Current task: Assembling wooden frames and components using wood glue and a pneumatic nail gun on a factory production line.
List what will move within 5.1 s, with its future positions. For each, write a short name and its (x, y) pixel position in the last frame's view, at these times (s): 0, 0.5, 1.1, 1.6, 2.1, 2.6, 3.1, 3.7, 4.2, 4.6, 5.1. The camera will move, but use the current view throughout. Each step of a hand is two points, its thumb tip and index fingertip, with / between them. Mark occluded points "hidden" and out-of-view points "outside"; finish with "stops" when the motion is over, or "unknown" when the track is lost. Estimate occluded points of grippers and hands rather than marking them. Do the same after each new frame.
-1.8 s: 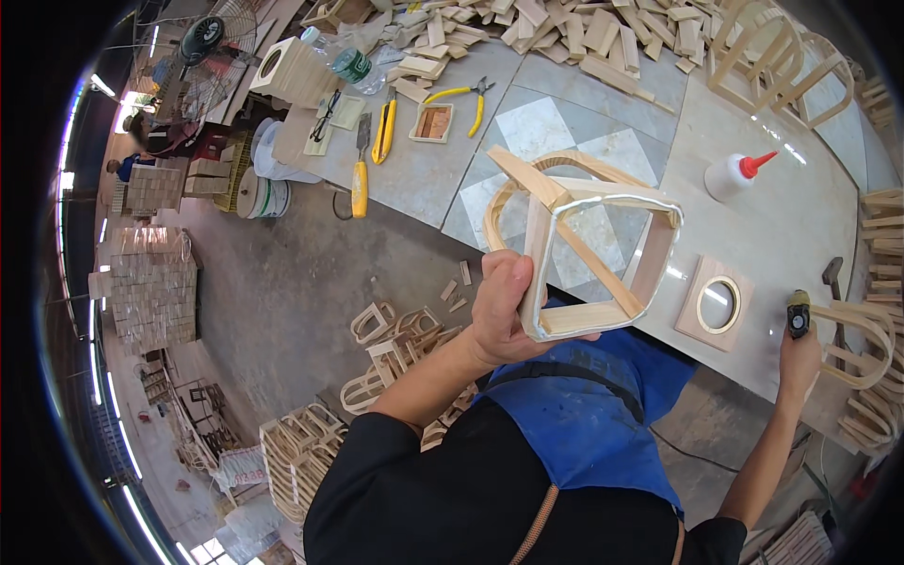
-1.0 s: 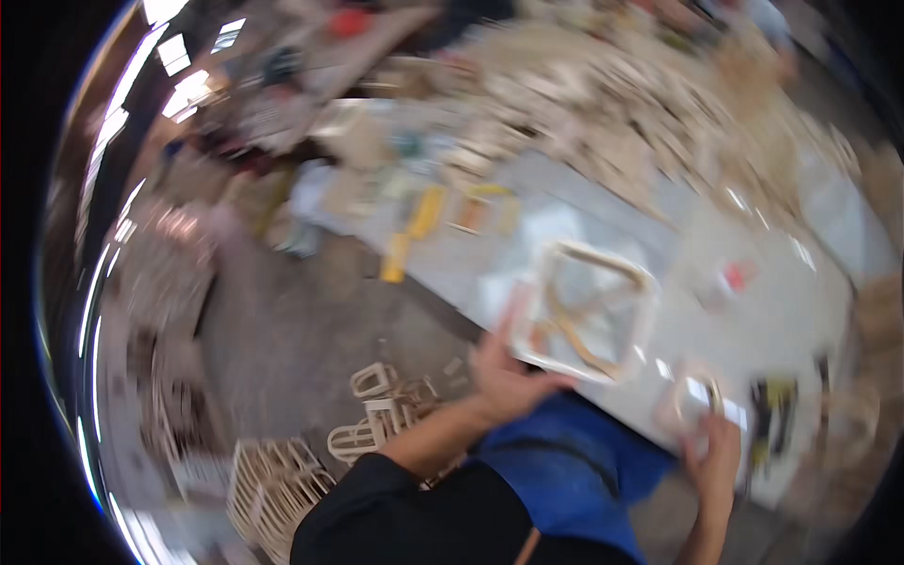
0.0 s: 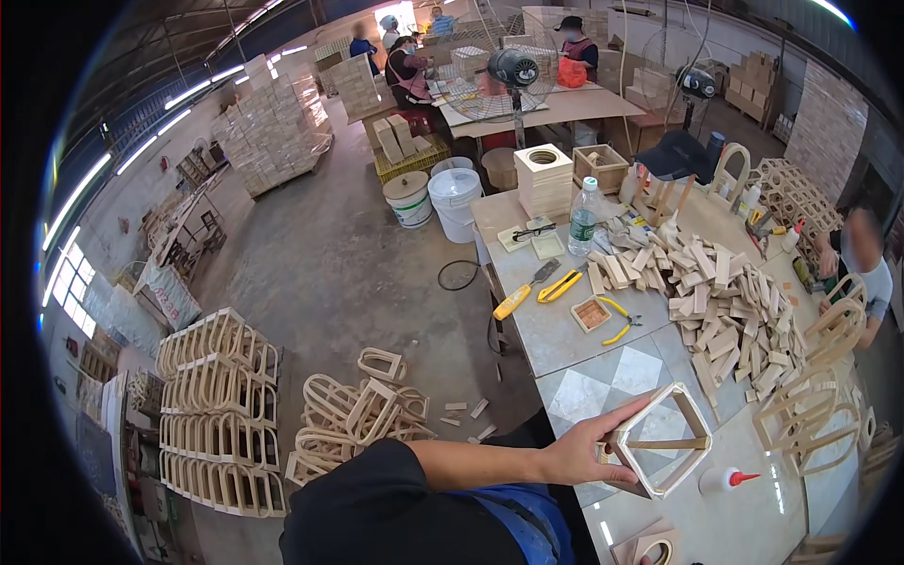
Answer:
wooden arched frame with glued rim: (655, 441) (654, 444) (654, 447) (650, 452) (649, 451) (652, 456) (644, 447) (655, 447) (648, 446) (642, 447) (625, 435)
square plywood panel with round hole: (648, 548) (649, 544) (692, 551) (714, 516) (713, 426) (691, 448) (660, 446) (666, 445) (663, 446) (647, 443) (606, 400)
left hand: (629, 482)/(645, 401) (626, 485)/(645, 404) (627, 487)/(647, 406) (623, 494)/(646, 414) (605, 495)/(629, 416) (609, 497)/(636, 415) (608, 489)/(626, 401) (617, 479)/(619, 393) (603, 476)/(609, 401) (594, 475)/(602, 388) (585, 440)/(617, 362)
right hand: (640, 559)/(650, 552) (645, 563)/(658, 555) outside/(694, 560) (696, 561)/(712, 542) (658, 520)/(673, 505) (633, 507)/(646, 487) (635, 515)/(677, 493) (635, 494)/(681, 482) (627, 496)/(671, 487) (615, 498)/(659, 490) (661, 482)/(700, 456)

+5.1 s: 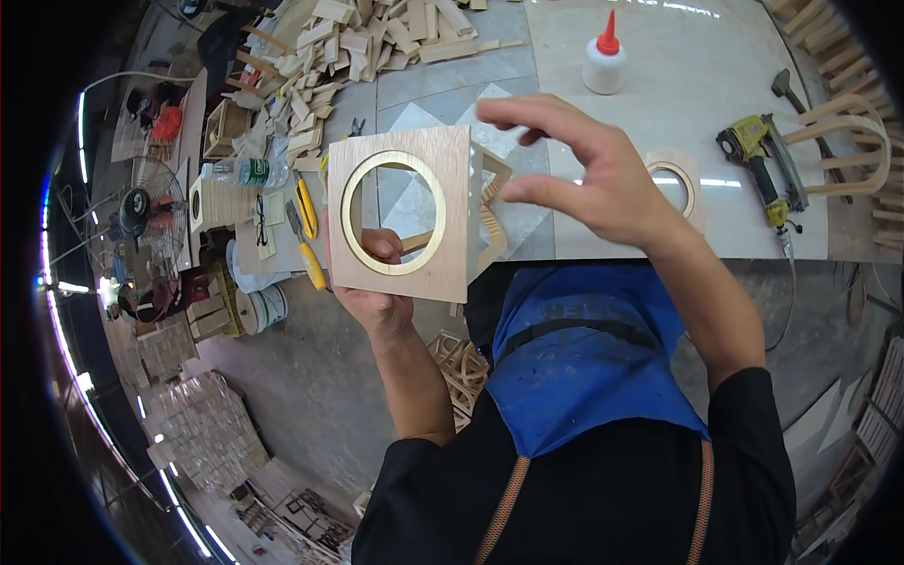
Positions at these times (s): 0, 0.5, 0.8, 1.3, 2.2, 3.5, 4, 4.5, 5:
wooden arched frame with glued rim: (431, 215) (427, 220) (427, 224) (421, 224) (438, 226) (467, 203) (484, 203) (489, 195) (434, 211)
square plywood panel with round hole: (397, 213) (400, 216) (403, 219) (407, 221) (393, 227) (491, 179) (518, 180) (523, 171) (442, 198)
left hand: (389, 300)/(336, 204) (388, 284)/(336, 199) (388, 279)/(338, 197) (380, 272)/(346, 188) (395, 319)/(331, 228) (476, 285)/(394, 211) (487, 289)/(408, 220) (489, 293)/(410, 212) (447, 288)/(381, 206)
right hand: (510, 191)/(489, 114) (487, 185)/(451, 133) (488, 188)/(453, 139) (495, 207)/(460, 144) (508, 186)/(474, 130) (577, 148)/(557, 79) (599, 147)/(579, 81) (606, 144)/(591, 77) (688, 145)/(683, 94)

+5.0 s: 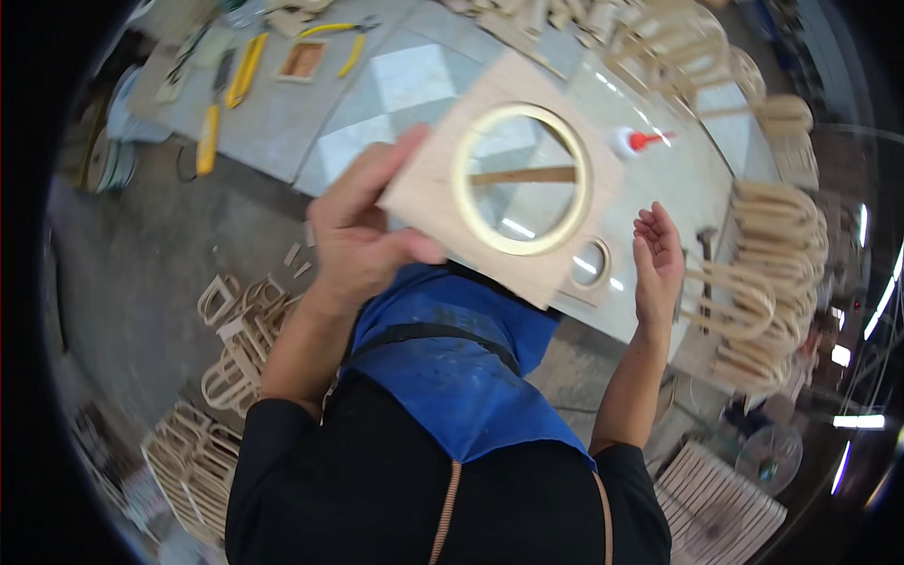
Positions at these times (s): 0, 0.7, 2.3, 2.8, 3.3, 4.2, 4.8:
wooden arched frame with glued rim: (494, 184) (506, 186) (502, 198) (501, 197) (499, 197) (521, 206) (507, 147)
square plywood panel with round hole: (514, 179) (558, 196) (579, 225) (579, 226) (577, 226) (575, 227) (576, 138)
yellow-green pneumatic nail gun: hidden (669, 273) (711, 314) (712, 319) (706, 317) (697, 310) (709, 261)
left hand: (454, 269)/(421, 130) (500, 282)/(485, 150) (534, 302)/(551, 204) (531, 311)/(549, 205) (533, 305)/(551, 203) (520, 281)/(542, 183) (510, 223)/(464, 120)
right hand: (644, 247)/(663, 213) (661, 287)/(680, 273) (657, 382)/(663, 331) (655, 381)/(664, 333) (644, 375)/(653, 327) (665, 367)/(673, 311) (675, 303)/(675, 258)

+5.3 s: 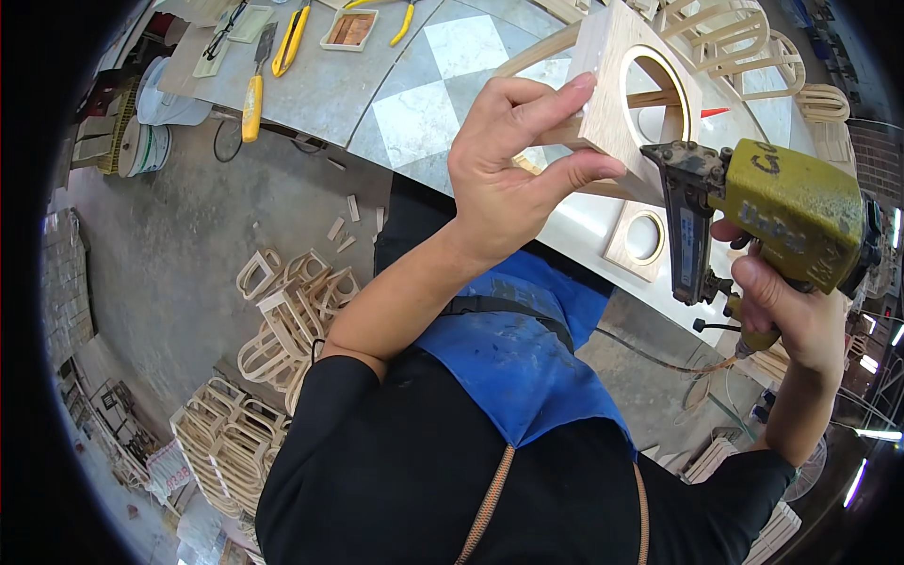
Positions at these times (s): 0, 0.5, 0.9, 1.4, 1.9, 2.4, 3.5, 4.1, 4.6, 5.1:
wooden arched frame with glued rim: (586, 102) (581, 113) (585, 116) (599, 115) (566, 96) (580, 87) (568, 96) (576, 98) (593, 111) (572, 74)
square plywood panel with round hole: (650, 102) (654, 115) (655, 119) (656, 113) (615, 67) (627, 75) (627, 95) (635, 101) (624, 101) (619, 49)
yellow-green pneumatic nail gun: (763, 223) (776, 232) (768, 230) (763, 214) (756, 193) (750, 186) (749, 208) (743, 208) (752, 179) (754, 168)
left hand: (604, 174)/(588, 88) (607, 192)/(604, 110) (607, 195)/(605, 114) (607, 182)/(601, 97) (555, 108)/(501, 24) (606, 168)/(546, 69) (600, 179)/(572, 90) (604, 187)/(581, 97) (576, 156)/(554, 68) (565, 116)/(502, 33)
right hand: (737, 259)/(733, 212) (751, 282)/(758, 220) (730, 293)/(738, 215) (729, 266)/(730, 207) (732, 240)/(731, 197) (717, 235)/(714, 183) (714, 263)/(719, 195) (681, 232)/(686, 164) (725, 241)/(729, 187) (735, 211)/(726, 188)

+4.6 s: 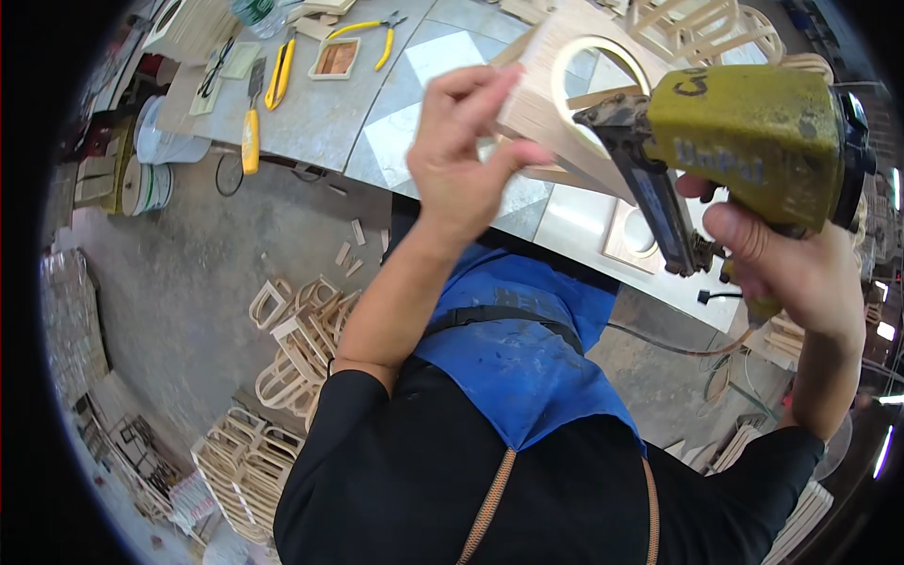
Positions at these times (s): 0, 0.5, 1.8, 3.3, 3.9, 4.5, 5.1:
wooden arched frame with glued rim: (565, 110) (539, 77) (563, 87) (510, 64) (292, 148) (304, 361) (308, 352)
square plywood panel with round hole: (593, 96) (583, 47) (618, 74) (518, 26) (209, 75) (302, 349) (292, 330)
yellow-green pneumatic nail gun: (727, 153) (731, 143) (724, 156) (708, 251) (708, 204) stops
left hand: (556, 155)/(522, 74) (540, 118)/(471, 48) (587, 157)/(555, 75) (473, 91)/(457, 54) (251, 212)/(264, 192) (290, 381)/(289, 377) (266, 304)/(265, 301)
right hand: (707, 217)/(708, 165) (716, 187)/(708, 167) (698, 212)/(705, 172) (702, 265)/(714, 261) (709, 223)/(724, 206) (605, 214)/(601, 198) (571, 229)/(568, 223)

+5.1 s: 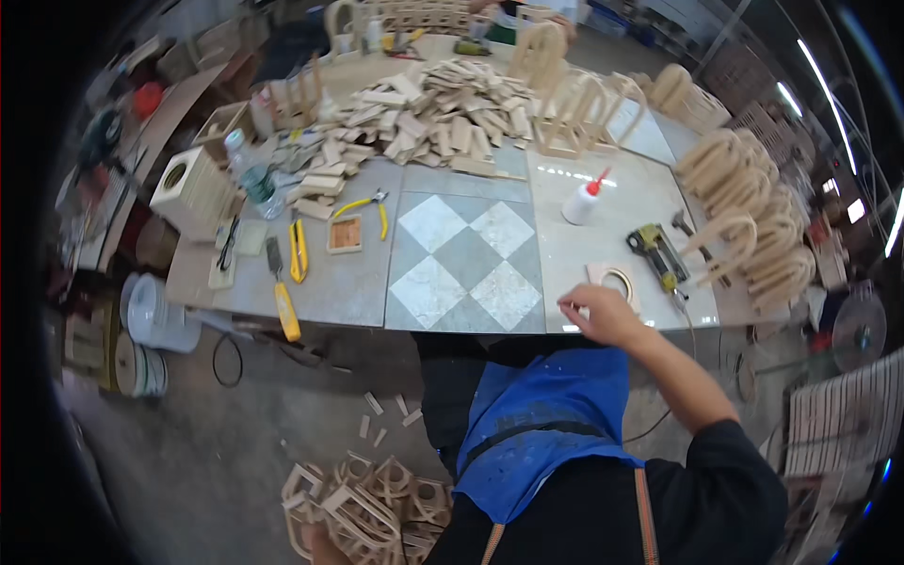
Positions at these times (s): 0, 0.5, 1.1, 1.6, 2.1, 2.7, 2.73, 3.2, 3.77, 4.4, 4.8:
bare wooden arched frame: (569, 116) (569, 116) (588, 108) (581, 132) (518, 252) (468, 271) (466, 270) (457, 249) (441, 254) (527, 250) (541, 245)
white glue bottle with red nozzle: (582, 202) (582, 202) (582, 202) (582, 202) (582, 202) (582, 202) (582, 202) (582, 202) (582, 202) (589, 203) (601, 198)
left hand: (307, 478)/(305, 477) (345, 484)/(341, 488) (386, 432)/(393, 436) (476, 312)/(471, 303) (491, 307)/(462, 271) (427, 286)/(408, 278) (424, 284)/(406, 277) (423, 281)/(405, 275) (453, 286)/(403, 256) (547, 297)/(470, 244) (558, 299)/(494, 235)
right hand: (574, 309)/(570, 306) (607, 138)/(608, 133) (609, 90)/(609, 92) (667, 158)/(653, 154) (589, 265)/(570, 260) (581, 294)/(585, 313) (580, 295)/(587, 314) (569, 302)/(570, 321) (566, 343)/(554, 339) (595, 207)/(569, 206) (613, 196)/(588, 196)

